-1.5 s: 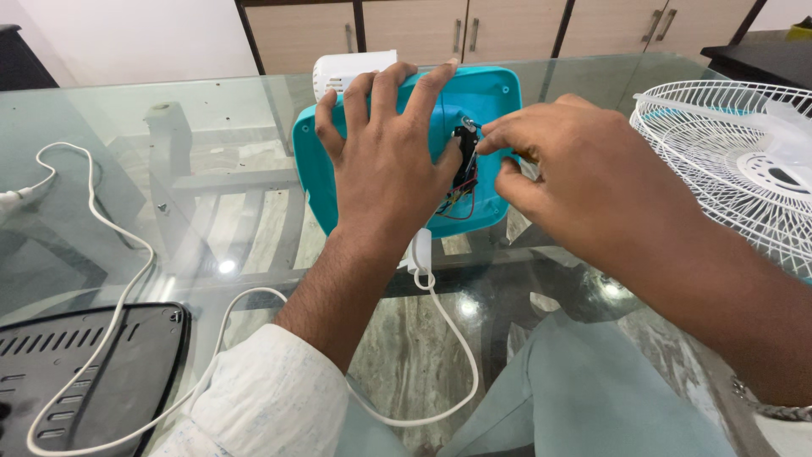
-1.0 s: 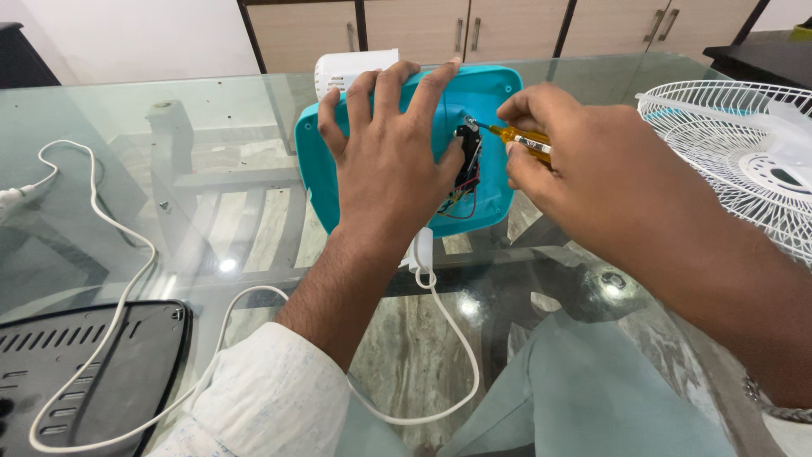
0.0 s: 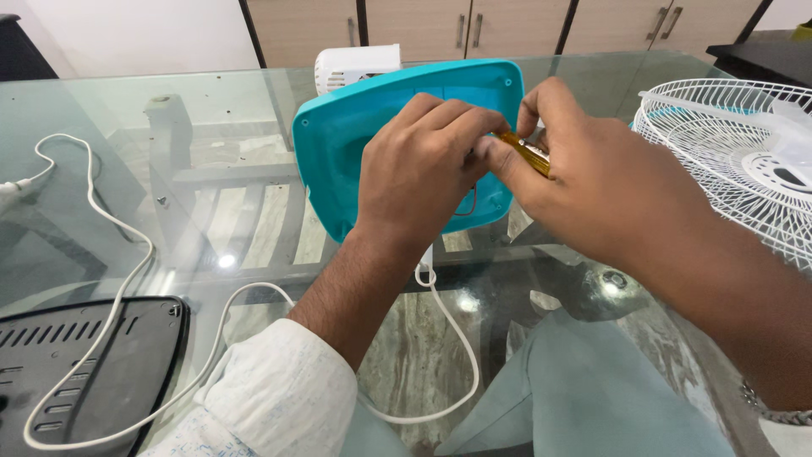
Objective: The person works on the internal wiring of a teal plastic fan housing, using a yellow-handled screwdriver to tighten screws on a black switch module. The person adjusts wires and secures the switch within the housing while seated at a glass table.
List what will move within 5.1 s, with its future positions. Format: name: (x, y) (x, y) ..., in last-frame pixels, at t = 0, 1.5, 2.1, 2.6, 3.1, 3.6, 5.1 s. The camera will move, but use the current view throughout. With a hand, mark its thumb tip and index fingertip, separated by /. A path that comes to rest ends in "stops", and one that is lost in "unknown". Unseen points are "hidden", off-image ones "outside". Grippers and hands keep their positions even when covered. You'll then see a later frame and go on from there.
yellow-handled screwdriver: (527, 152) (507, 156) (493, 145) (515, 143) (529, 140) (534, 146) (535, 136)
left hand: (496, 147)/(494, 129) (518, 174)/(525, 121) (492, 146)/(495, 98) (488, 155)/(516, 85) (456, 105)/(446, 57) (458, 71)/(452, 58) (457, 73)/(456, 61)
right hand: (502, 156)/(544, 140) (508, 191)/(532, 157) (511, 189)/(498, 153) (520, 171)/(549, 144) (540, 165)/(537, 131) (524, 168)/(566, 149) (548, 106)/(540, 138)

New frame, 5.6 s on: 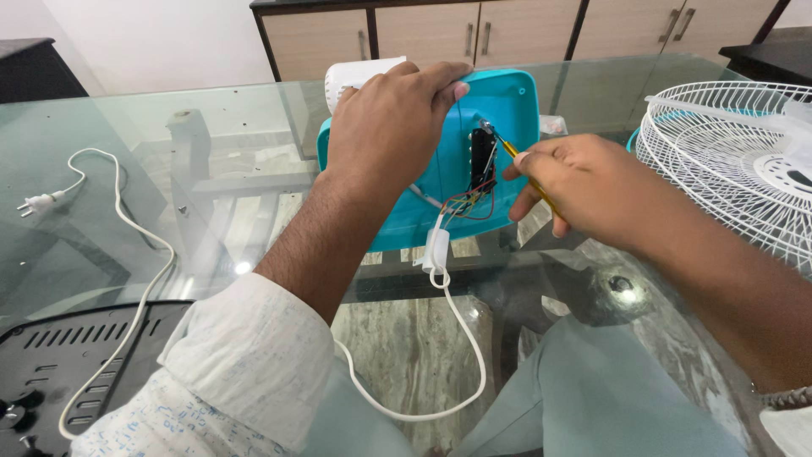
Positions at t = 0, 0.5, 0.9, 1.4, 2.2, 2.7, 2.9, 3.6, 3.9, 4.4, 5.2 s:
yellow-handled screwdriver: (528, 174) (520, 150) (533, 156) (540, 133) (538, 136) (524, 160) (519, 162) (540, 148) (525, 162) (514, 152) (532, 174)
right hand: (521, 158)/(504, 176) (520, 170)/(533, 154) (530, 181)/(519, 142) (534, 150)/(538, 96) (549, 124)/(518, 128) (517, 171)/(517, 181) (533, 189)/(554, 193) (543, 138)/(519, 142) (516, 172)/(508, 192) (513, 161)/(520, 167) (527, 155)/(518, 170)

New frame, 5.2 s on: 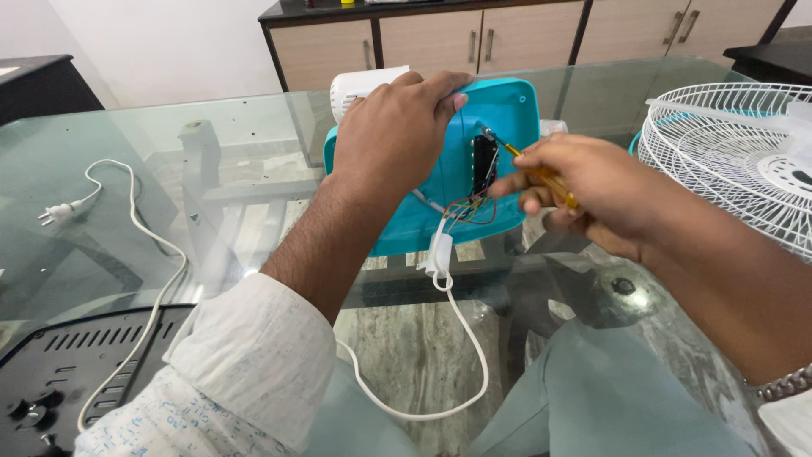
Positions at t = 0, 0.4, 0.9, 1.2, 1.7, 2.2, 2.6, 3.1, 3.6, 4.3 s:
yellow-handled screwdriver: (538, 174) (511, 153) (543, 156) (526, 162) (534, 167) (512, 157) (512, 144) (531, 178) (516, 157) (539, 168)
right hand: (532, 155)/(523, 171) (515, 159)/(519, 166) (533, 134)/(552, 154) (531, 173)/(522, 177) (534, 177)/(511, 149) (521, 165)/(500, 149) (543, 151)/(567, 153) (529, 164)/(521, 170) (511, 159)/(527, 162) (531, 144)/(530, 158)

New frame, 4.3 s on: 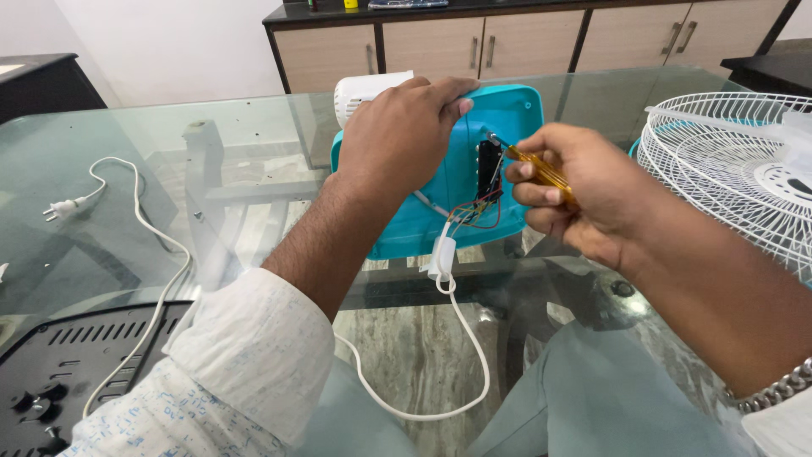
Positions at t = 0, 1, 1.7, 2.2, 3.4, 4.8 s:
teal plastic fan housing: (438, 171) (440, 168) (419, 170) (427, 169) (427, 169) (418, 168)
yellow-handled screwdriver: (539, 171) (578, 119) (533, 181) (562, 205) (599, 223) (599, 223)
left hand: (465, 103)/(469, 85) (459, 96)/(459, 83) (471, 165)/(450, 153) (264, 168)/(251, 185) (209, 218)/(183, 188) (481, 185)/(452, 164)
right hand: (532, 148)/(531, 162) (582, 137)/(572, 160) (497, 206)/(516, 184) (552, 213)/(554, 199) (544, 190)/(559, 175) (533, 158)/(522, 147)

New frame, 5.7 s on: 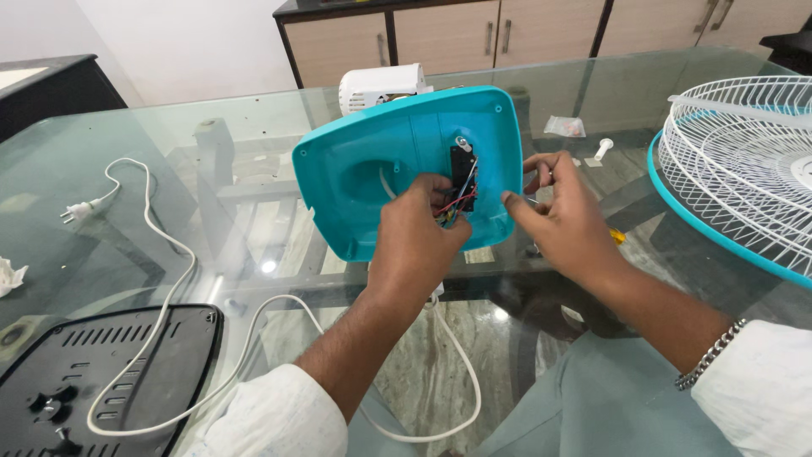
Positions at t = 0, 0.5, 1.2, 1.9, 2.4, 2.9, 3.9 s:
small metal screw: hidden (557, 174) (483, 219) (475, 221) stops
right hand: (508, 198)/(529, 178) (558, 178)/(547, 186) (493, 232)/(489, 217) (484, 232)/(483, 225) (483, 230)/(482, 221) (485, 227)/(483, 215) (480, 228)/(492, 221)

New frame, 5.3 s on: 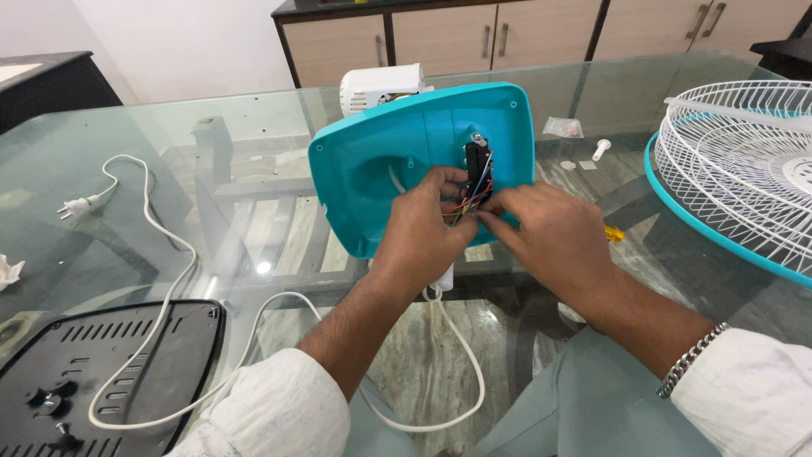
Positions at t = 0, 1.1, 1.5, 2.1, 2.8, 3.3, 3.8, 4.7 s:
left hand: (475, 218)/(462, 176) (475, 220)/(461, 177) (484, 226)/(462, 177) (481, 225)/(465, 163) (483, 220)/(462, 167) (478, 221)/(455, 160) stops

